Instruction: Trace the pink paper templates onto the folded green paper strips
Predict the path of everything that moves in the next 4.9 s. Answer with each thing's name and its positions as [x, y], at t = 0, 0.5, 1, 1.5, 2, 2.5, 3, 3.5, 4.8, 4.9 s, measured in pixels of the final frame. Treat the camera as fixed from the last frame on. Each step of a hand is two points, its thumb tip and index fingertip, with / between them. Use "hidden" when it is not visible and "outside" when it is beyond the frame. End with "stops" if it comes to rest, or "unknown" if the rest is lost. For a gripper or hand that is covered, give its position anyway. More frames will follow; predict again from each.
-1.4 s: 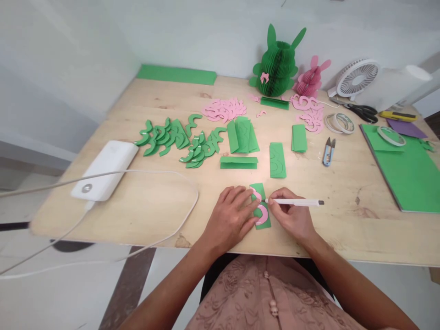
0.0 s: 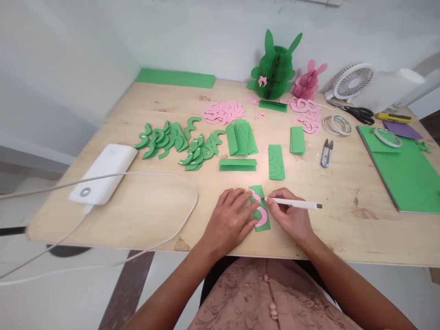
white pen: [294, 203] [293, 203] [293, 203] [292, 202] [290, 202] [289, 202] [287, 202] [298, 201] [290, 238] [301, 227]
right hand: [269, 199]/[269, 203] [268, 199]/[269, 203] [269, 199]/[268, 202] [268, 199]/[268, 202] [267, 198]/[266, 201] [266, 198]/[265, 200] [264, 198]/[263, 199] [272, 196]/[270, 196] [273, 225]/[262, 220] [276, 218]/[268, 214]

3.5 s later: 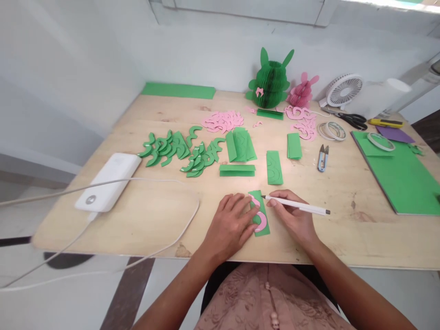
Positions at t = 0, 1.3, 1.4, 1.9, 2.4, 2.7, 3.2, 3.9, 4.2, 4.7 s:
white pen: [296, 204] [289, 242] [299, 230] [292, 214] stops
right hand: [270, 200]/[268, 200] [272, 229]/[262, 224] [274, 221]/[267, 218] [270, 211]/[270, 215] stops

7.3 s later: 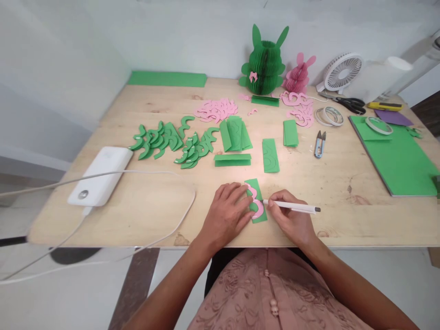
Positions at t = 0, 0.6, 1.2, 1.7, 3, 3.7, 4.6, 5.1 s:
white pen: [291, 206] [294, 210] [288, 229] [284, 232] [283, 234] [294, 229] [287, 232] [289, 232]
right hand: [270, 202]/[270, 206] [273, 205]/[272, 209] [270, 213]/[259, 205] [268, 213]/[257, 206] [268, 215]/[257, 206] [270, 222]/[268, 222] [265, 223]/[262, 226] [267, 223]/[264, 226]

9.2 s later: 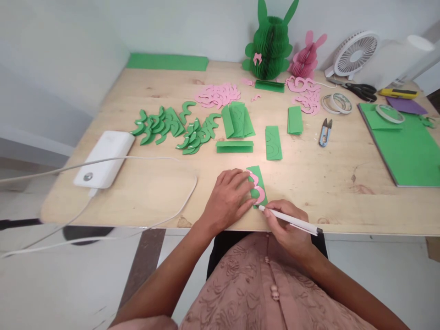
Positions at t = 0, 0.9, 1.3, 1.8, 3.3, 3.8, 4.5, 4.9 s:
white pen: [290, 219] [289, 218] [290, 217] [292, 216] [286, 225] [299, 222] [292, 219] [292, 219]
right hand: [268, 210]/[264, 212] [268, 209]/[264, 211] [269, 208]/[266, 211] [271, 208]/[269, 210] [271, 208]/[261, 198] [276, 209]/[266, 199] [271, 209]/[267, 211] [271, 208]/[268, 211]

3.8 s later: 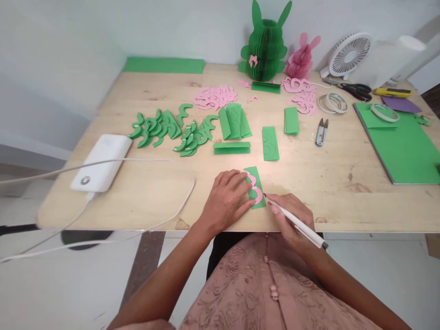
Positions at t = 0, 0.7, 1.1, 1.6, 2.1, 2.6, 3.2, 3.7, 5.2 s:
white pen: [296, 222] [290, 218] [289, 219] [291, 219] [293, 217] [294, 217] [299, 218] [281, 226] [277, 229]
left hand: [253, 200]/[253, 190] [253, 199]/[254, 189] [254, 199]/[253, 189] [254, 200]/[253, 189] [253, 200]/[253, 189] [253, 200]/[253, 189] [253, 199]/[253, 189] [253, 199]/[253, 189] [239, 192]/[251, 179]
right hand: [273, 208]/[263, 200] [268, 209]/[265, 211] [269, 208]/[266, 211] [270, 208]/[267, 210] [272, 206]/[270, 209] [274, 205]/[271, 209] [276, 205]/[271, 202] [267, 207]/[259, 197] [267, 209]/[258, 199]

